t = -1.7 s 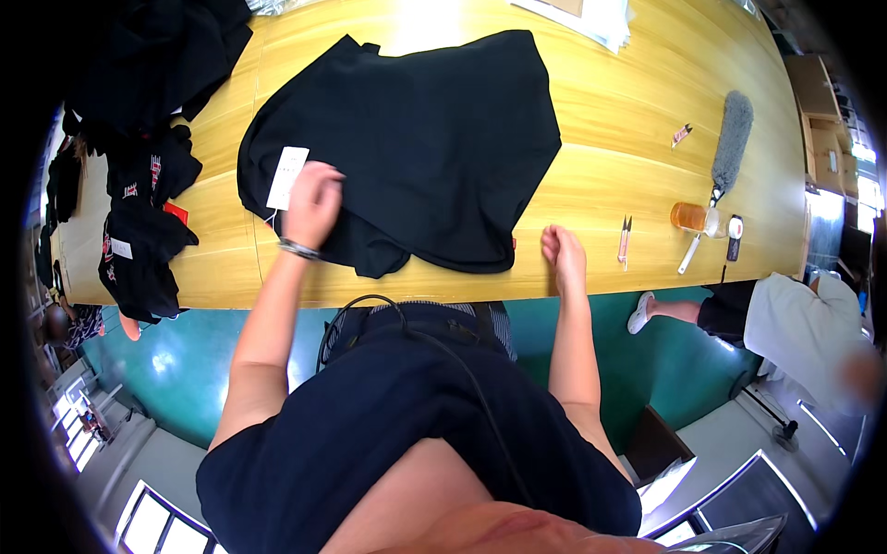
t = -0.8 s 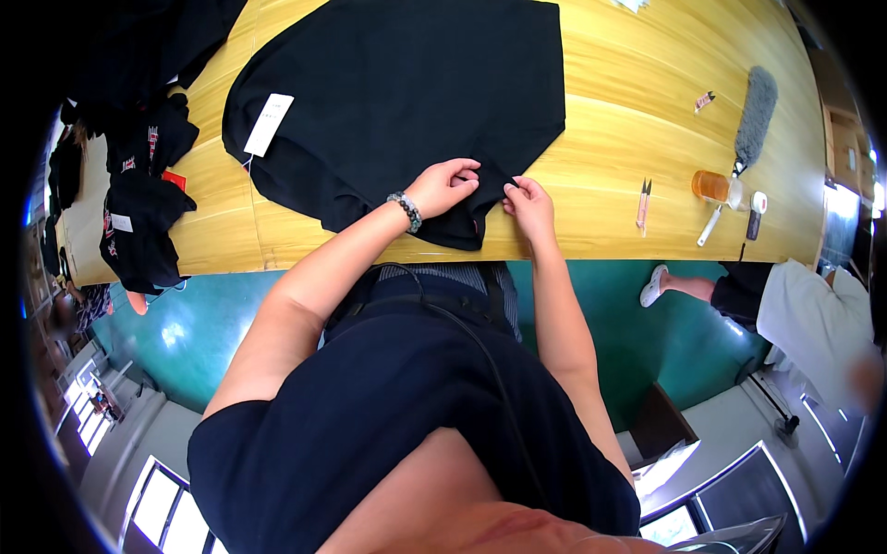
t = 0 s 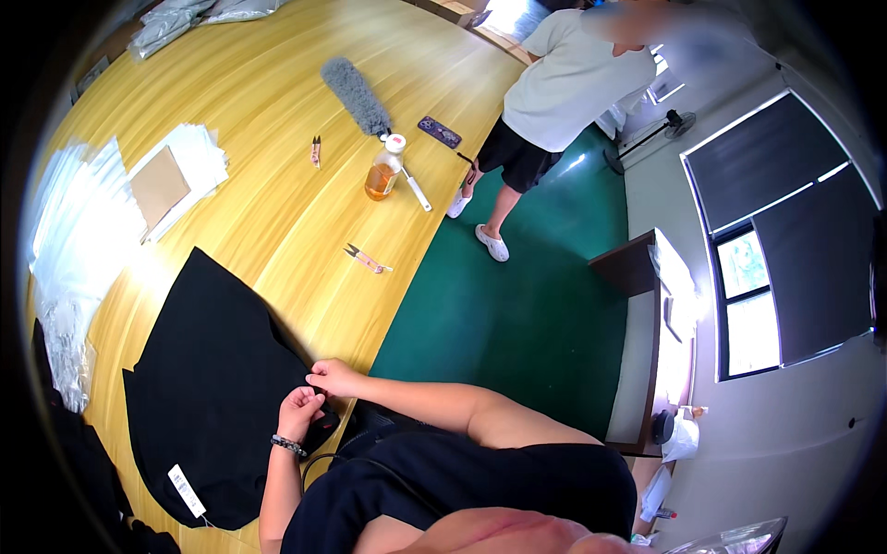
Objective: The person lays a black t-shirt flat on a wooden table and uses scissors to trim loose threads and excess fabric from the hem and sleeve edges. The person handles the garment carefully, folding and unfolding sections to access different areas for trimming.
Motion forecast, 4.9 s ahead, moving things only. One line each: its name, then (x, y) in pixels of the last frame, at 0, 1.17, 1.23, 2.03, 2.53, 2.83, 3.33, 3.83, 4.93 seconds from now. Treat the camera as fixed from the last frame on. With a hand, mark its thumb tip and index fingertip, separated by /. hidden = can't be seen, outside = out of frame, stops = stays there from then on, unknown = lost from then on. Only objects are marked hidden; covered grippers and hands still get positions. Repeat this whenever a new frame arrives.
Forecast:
plain black t-shirt with white tag: (215, 388) (206, 384) (204, 408) (219, 401) (237, 351) (241, 341) (233, 342) (231, 340) (227, 353)
left hand: (320, 395)/(314, 399) (273, 445)/(275, 445) (272, 452)/(272, 452) (277, 517)/(261, 512) (216, 488)/(217, 483) (194, 479)/(197, 465) (181, 476)/(176, 460) (188, 473)/(180, 459) (194, 448)/(180, 432)
right hand: (305, 377)/(311, 382) (290, 320)/(290, 287) (285, 308)/(283, 277) (256, 249)/(256, 258) (325, 226)/(318, 232) (334, 225)/(324, 231) (334, 223)/(326, 220) (331, 222)/(324, 218) (326, 237)/(324, 234)

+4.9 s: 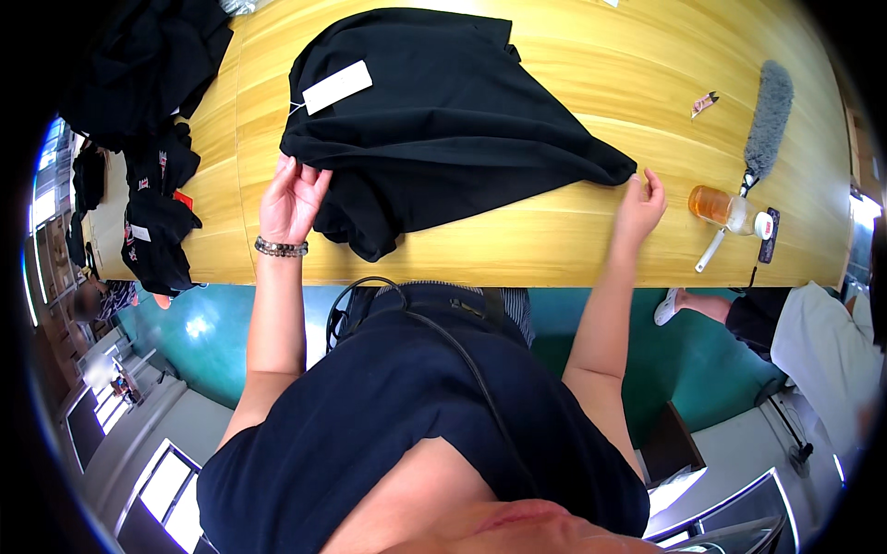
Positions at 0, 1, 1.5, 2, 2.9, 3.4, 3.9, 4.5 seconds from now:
plain black t-shirt with white tag: (430, 127) (417, 128) (432, 116) (435, 121) (436, 153) (459, 220) (486, 251) (488, 254)
left hand: (290, 162)/(294, 135) (309, 182)/(309, 164) (312, 173)/(310, 168) (326, 132)/(328, 126) (353, 160)/(369, 159) (425, 271)/(434, 257) (441, 321)/(454, 300) (479, 320)/(497, 298)
right hand: (631, 174)/(632, 168) (483, 142)/(486, 142) (452, 211)/(456, 199) (511, 263)/(513, 264) (588, 342)/(577, 343) (529, 287)/(538, 255) (474, 326)/(460, 305) (508, 310)/(506, 294)

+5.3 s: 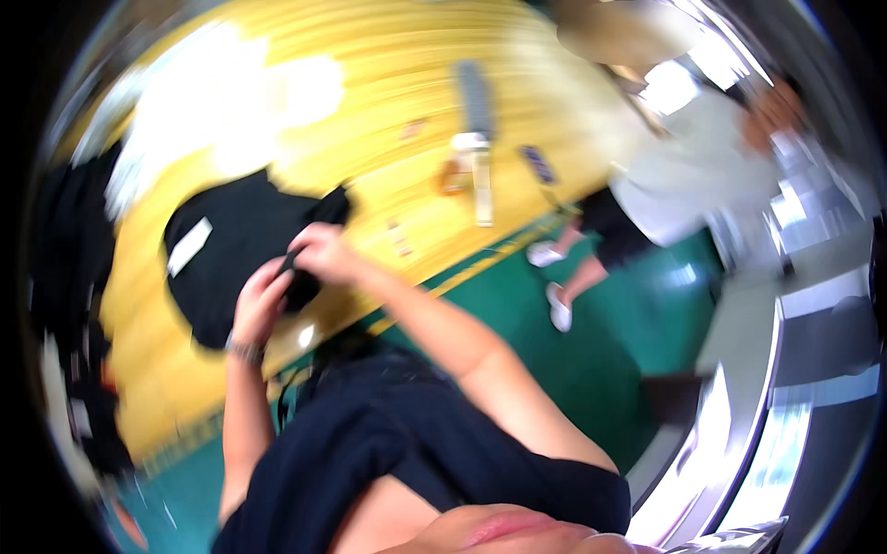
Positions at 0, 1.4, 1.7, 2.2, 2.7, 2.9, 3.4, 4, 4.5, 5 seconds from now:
plain black t-shirt with white tag: (247, 247) (244, 248) (238, 257) (236, 260) (247, 279) (250, 269) (200, 290) (66, 225) (47, 241) (47, 241)
left hand: (287, 274)/(295, 263) (158, 286)/(156, 274) (126, 300)/(120, 284) (106, 343)/(97, 331) (190, 383)/(190, 373) (198, 356)/(197, 353) (132, 320)/(143, 327) (70, 280)/(59, 280) (161, 425)/(150, 419) (124, 447)/(114, 441)
right hand: (298, 258)/(297, 253) (334, 236)/(331, 230) (356, 228)/(354, 222) (349, 246)/(348, 240) (339, 202)/(338, 201) (293, 225)/(313, 212) (156, 366)/(146, 352) (191, 324)/(191, 320) (186, 346)/(186, 344) (119, 391)/(119, 384)

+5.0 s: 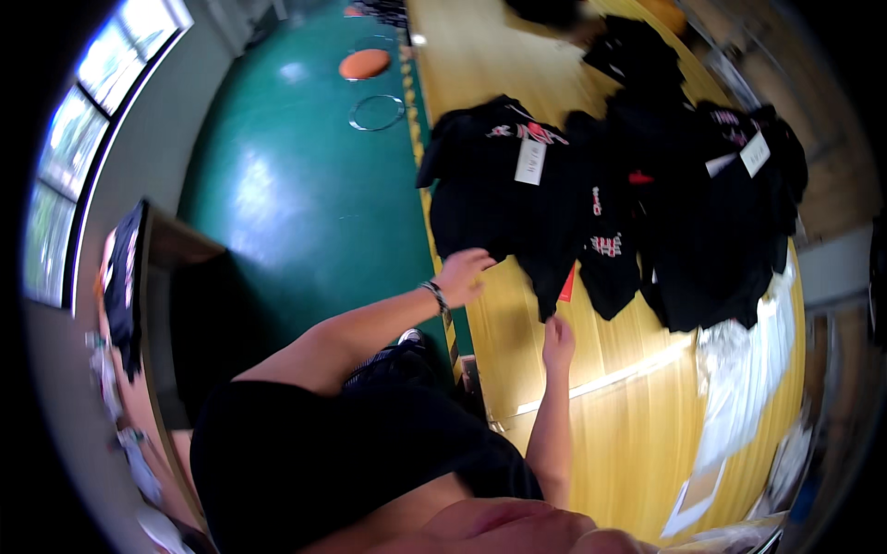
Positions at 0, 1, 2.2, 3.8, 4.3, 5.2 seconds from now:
black t-shirt with red and white characters: (506, 194) (620, 457) (632, 495) (636, 516) (641, 551) (601, 481)
left hand: (482, 285)/(493, 264) (534, 347)/(560, 333) (652, 319)/(656, 314) (788, 414)/(805, 405) (792, 450)/(805, 445) (527, 474)/(549, 475)
right hand: (550, 323)/(555, 319) (652, 535)/(656, 523) outside outside outside (548, 539)/(542, 541)

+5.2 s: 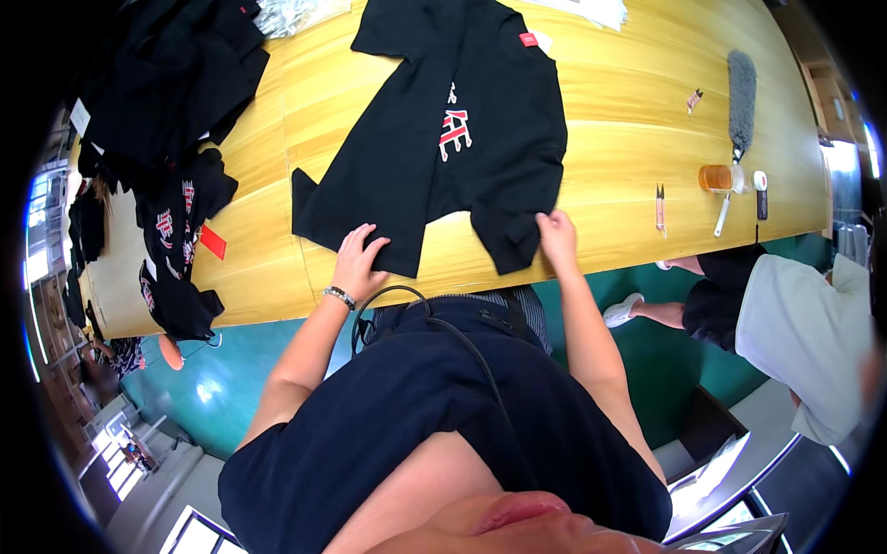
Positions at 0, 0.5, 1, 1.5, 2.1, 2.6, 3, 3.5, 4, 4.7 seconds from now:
black t-shirt with red and white characters: (443, 138) (439, 147) (445, 153) (442, 147) (454, 140) (481, 148) (482, 145) (470, 146) (479, 148) (483, 137)
left hand: (382, 267)/(384, 240) (231, 182)/(219, 184) (411, 248)/(416, 232) (494, 239)/(495, 220) (521, 207)/(522, 197) (552, 188)/(550, 177) (559, 197)/(558, 177) (544, 192)/(553, 195) (545, 179)/(555, 179) (538, 165)/(554, 171)
right hand: (539, 215)/(543, 222) (592, 227)/(588, 227) (591, 241)/(588, 234) (570, 181)/(569, 172) (553, 197)/(557, 187) (565, 209)/(571, 188) (553, 198)/(564, 168) (574, 173)/(569, 161) (580, 173)/(572, 172) (645, 211)/(646, 212)

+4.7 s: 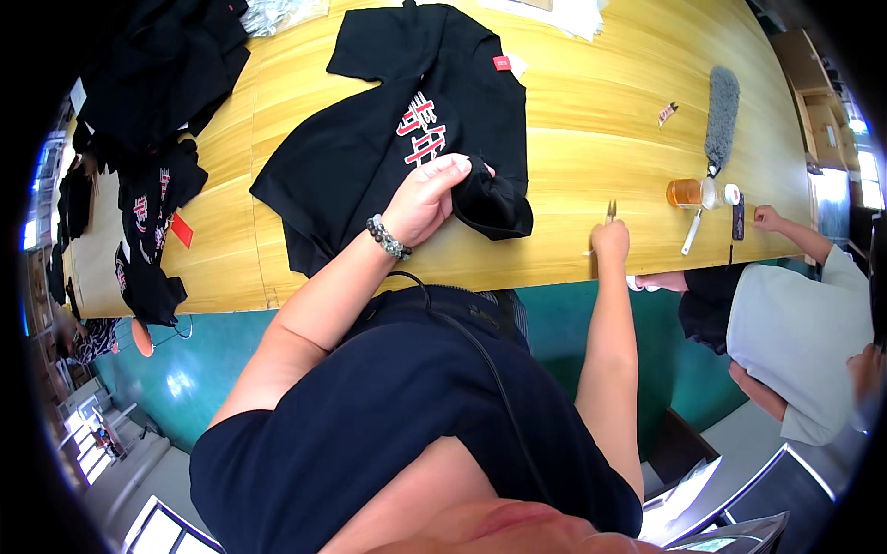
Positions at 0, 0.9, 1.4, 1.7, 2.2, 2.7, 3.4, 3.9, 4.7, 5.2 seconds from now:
black t-shirt with red and white characters: (409, 136) (392, 147) (394, 147) (395, 146) (392, 146) (392, 148) (393, 149) (393, 149) (395, 147) hidden
pink-handled thread snips: (610, 219) (481, 188) (477, 194) (475, 192) (482, 191) (485, 200) (493, 208) (495, 207) (488, 201) (487, 200)
left hand: (463, 164)/(482, 170) (435, 169)/(461, 173) (436, 172)/(465, 177) (437, 171)/(467, 177) (438, 171)/(464, 181) (451, 181)/(474, 188) (454, 181)/(471, 188) (460, 186)/(477, 193) (442, 169)/(468, 171) unknown
right hand: (606, 224)/(607, 226) (493, 201)/(492, 211) (488, 208)/(489, 210) (486, 206)/(487, 207) (494, 206)/(491, 215) (499, 215)/(501, 217) (498, 221)/(503, 218) (506, 221)/(516, 214) (493, 214)/(505, 207) (491, 211)/(504, 207)

